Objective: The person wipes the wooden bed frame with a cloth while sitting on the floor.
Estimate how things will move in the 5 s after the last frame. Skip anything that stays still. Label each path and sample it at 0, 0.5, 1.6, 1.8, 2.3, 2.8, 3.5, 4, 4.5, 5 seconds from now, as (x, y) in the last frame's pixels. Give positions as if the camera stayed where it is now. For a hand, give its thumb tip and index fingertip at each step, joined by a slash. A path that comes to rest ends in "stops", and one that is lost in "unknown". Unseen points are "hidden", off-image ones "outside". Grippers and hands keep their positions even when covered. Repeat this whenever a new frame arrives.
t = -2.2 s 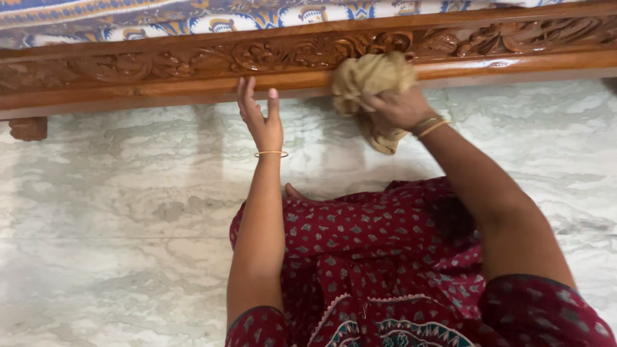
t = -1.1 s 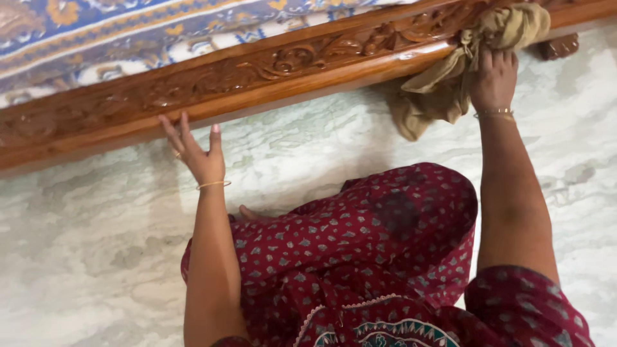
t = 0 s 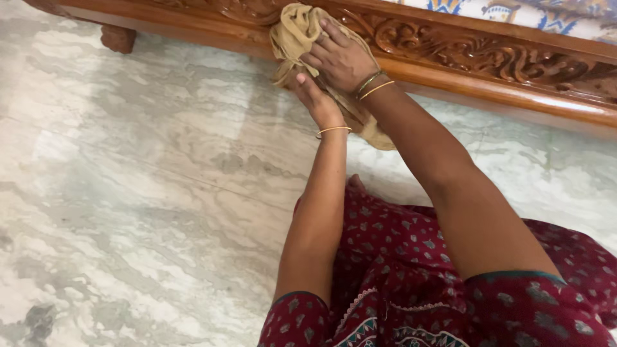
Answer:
tan cleaning cloth: (307, 53) (385, 84) (594, 106) (491, 78) (266, 40) (328, 61) (368, 113) (393, 137) stops
left hand: (298, 76)/(297, 65) (315, 78)/(303, 69) (309, 77)/(297, 72) (307, 79)/(301, 74) (301, 82)/(320, 75) (301, 79)/(304, 78) (323, 72)/(324, 70) (386, 99)/(387, 91) (385, 96)/(384, 91) (386, 96)/(379, 94)
right hand: (316, 69)/(302, 52) (398, 90)/(387, 74) (527, 99)/(535, 87) (450, 86)/(450, 70) (283, 59)/(274, 43) (350, 78)/(338, 68) (384, 135)/(380, 130) (383, 110)/(383, 69) (387, 106)/(394, 94) (389, 104)/(390, 95)

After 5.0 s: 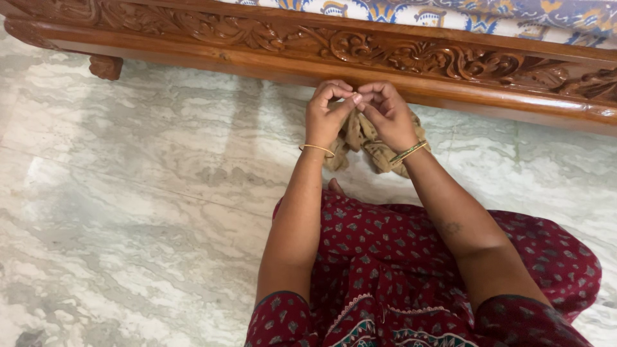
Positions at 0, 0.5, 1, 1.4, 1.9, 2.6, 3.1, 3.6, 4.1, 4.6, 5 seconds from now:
tan cleaning cloth: (364, 137) (364, 135) (364, 137) (367, 136) (365, 134) (366, 133) (367, 134) (367, 134) (367, 134) (374, 128) (369, 127)
left hand: (357, 98)/(351, 96) (357, 97)/(355, 80) (354, 93)/(362, 87) (332, 84)/(330, 88) (332, 83)/(341, 63) (331, 82)/(330, 82) (335, 83)/(347, 68) (339, 85)/(335, 86) (330, 79)/(323, 93) (295, 77)/(314, 56) (287, 78)/(309, 52)
right hand: (362, 106)/(362, 97) (365, 98)/(362, 97) (359, 95)/(352, 93) (338, 101)/(342, 85) (344, 79)/(344, 78) (342, 92)/(343, 84) (350, 87)/(351, 80) (349, 92)/(349, 88) (341, 98)/(344, 88) (365, 47)/(369, 44) (357, 44)/(356, 42)

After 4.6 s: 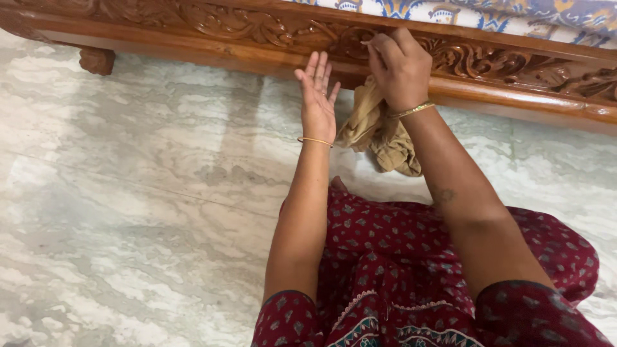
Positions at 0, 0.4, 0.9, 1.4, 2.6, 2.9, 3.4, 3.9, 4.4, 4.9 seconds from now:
tan cleaning cloth: (379, 127) (374, 126) (378, 130) (409, 132) (383, 142) (407, 136) (414, 137) (418, 136) (415, 136) (410, 137)
left hand: (299, 74)/(317, 53) (292, 75)/(312, 50) (291, 76)/(309, 53) (294, 79)/(310, 55) (311, 79)/(322, 56) (308, 79)/(319, 58) (319, 79)/(328, 58) (327, 80)/(331, 61) stops
right hand: (372, 45)/(376, 42) (363, 42)/(362, 40) (342, 58)/(345, 54) (473, 64)/(482, 68) (383, 85)/(382, 86) (465, 57)/(473, 65) (496, 70)/(504, 71) (504, 64)/(513, 69) (493, 69)/(498, 68) (463, 67)/(470, 63)

